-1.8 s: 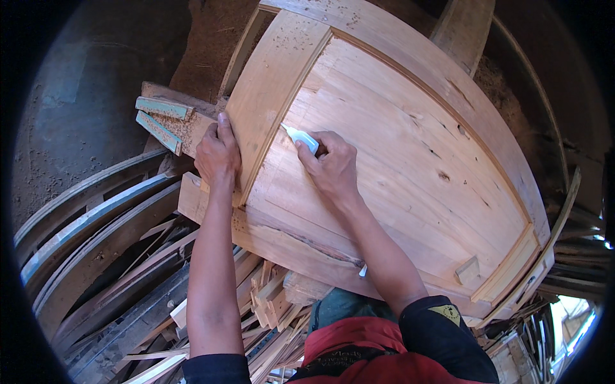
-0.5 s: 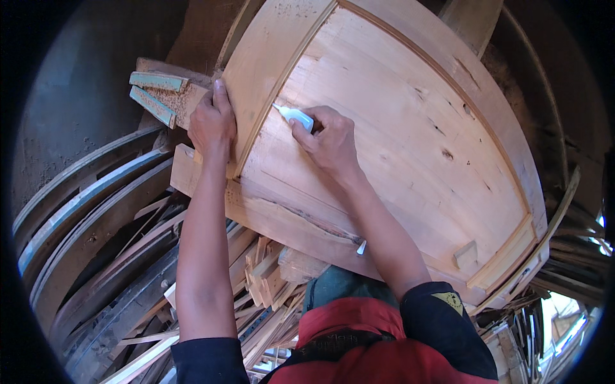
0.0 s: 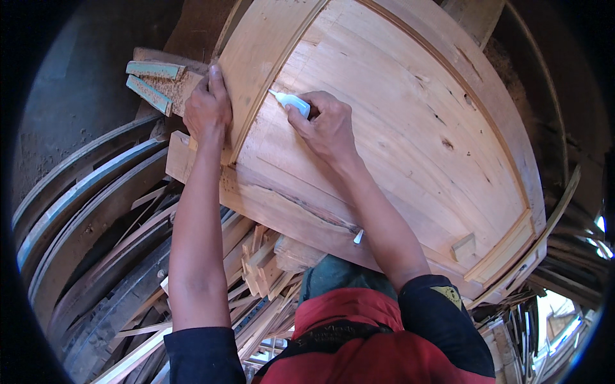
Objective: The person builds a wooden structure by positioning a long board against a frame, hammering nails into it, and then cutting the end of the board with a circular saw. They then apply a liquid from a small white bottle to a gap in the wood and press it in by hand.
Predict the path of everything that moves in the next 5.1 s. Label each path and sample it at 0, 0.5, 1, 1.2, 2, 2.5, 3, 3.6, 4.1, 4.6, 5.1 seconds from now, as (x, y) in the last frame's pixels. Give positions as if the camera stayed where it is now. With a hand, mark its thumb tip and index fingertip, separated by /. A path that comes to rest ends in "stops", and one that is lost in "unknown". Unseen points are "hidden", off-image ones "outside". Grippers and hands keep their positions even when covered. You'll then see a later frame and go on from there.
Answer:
small white glue bottle: (294, 104) (378, 62) (376, 57) (374, 56) (370, 55) (370, 53) (381, 71) (374, 70) stops
left hand: (216, 67)/(209, 77) (196, 72)/(203, 75) (194, 63)/(195, 64) (199, 62)/(198, 63) (224, 170)/(224, 162) (224, 169)/(227, 161) (198, 136)/(181, 129) stops
right hand: (292, 108)/(299, 106) (368, 71)/(381, 62) (372, 67)/(385, 64) (368, 67)/(383, 63) (362, 63)/(374, 58) (359, 56)/(371, 52) (370, 70)/(385, 62) (242, 179)/(245, 153) (247, 180)/(244, 158) (250, 177)/(246, 156) (249, 182)/(242, 156)

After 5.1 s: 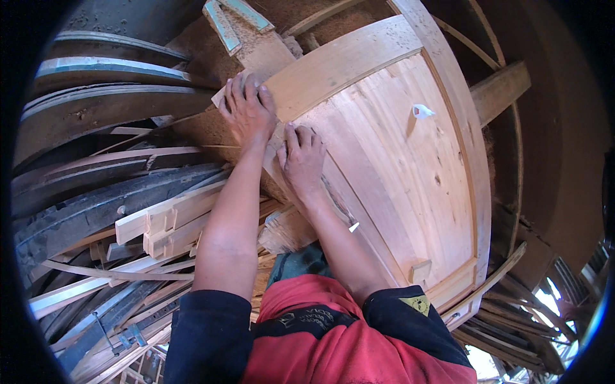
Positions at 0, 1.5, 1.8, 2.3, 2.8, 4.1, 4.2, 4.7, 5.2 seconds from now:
small white glue bottle: (422, 112) (422, 112) (422, 112) (343, 123) (314, 136) stops
right hand: (282, 148)/(291, 124) (289, 148)/(298, 125) (406, 120)/(421, 124) (342, 133)/(342, 125) (311, 142)/(312, 134) stops

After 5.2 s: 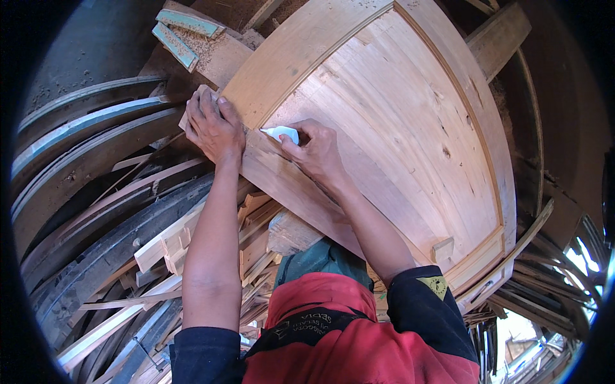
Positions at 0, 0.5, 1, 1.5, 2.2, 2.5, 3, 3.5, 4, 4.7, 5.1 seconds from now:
small white glue bottle: (283, 134) (284, 134) (293, 132) (326, 107) (417, 89) (419, 87) (419, 91) (415, 90) stops
right hand: (284, 138)/(287, 131) (284, 137)/(288, 130) (297, 137)/(298, 133) (330, 115)/(325, 108) (408, 89)/(421, 88) (408, 90)/(420, 92) (410, 96)/(418, 95) (405, 95)/(413, 92) stops

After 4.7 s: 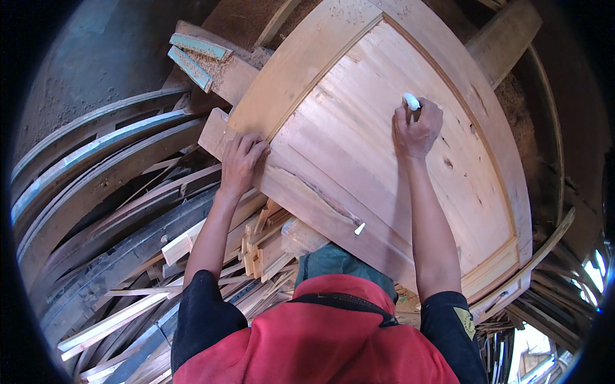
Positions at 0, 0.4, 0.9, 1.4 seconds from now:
left hand: (263, 154)/(264, 145) (257, 165)/(265, 147) (259, 171)/(263, 146) (254, 164)/(261, 143)

